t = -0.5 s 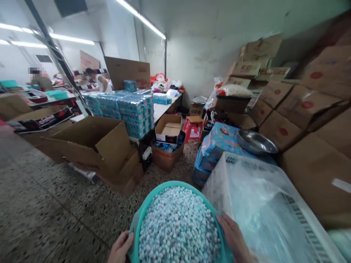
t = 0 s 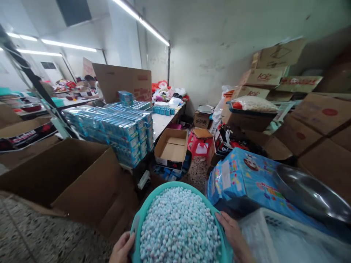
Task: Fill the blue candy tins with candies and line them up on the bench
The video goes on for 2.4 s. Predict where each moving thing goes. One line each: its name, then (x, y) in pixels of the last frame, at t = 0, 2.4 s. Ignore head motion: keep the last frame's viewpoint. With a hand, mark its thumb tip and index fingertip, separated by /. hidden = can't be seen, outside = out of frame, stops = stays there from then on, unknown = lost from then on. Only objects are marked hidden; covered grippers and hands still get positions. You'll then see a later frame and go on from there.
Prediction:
teal basket of candies: (180, 228) (167, 119)
left hand: (140, 223)/(140, 227) (160, 118)/(155, 122)
right hand: (215, 213)/(212, 217) (173, 115)/(173, 116)

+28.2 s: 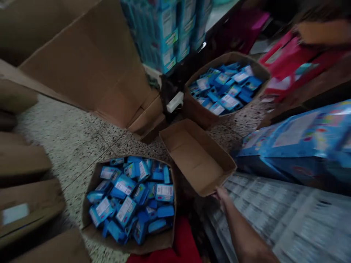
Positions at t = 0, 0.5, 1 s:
cardboard box of blue tins: (131, 203) (131, 203) (120, 210)
shallow empty cardboard tray: (196, 157) (188, 153) (188, 153)
right hand: (213, 187)/(213, 185) (175, 196)/(181, 187) (124, 219)/(130, 209)

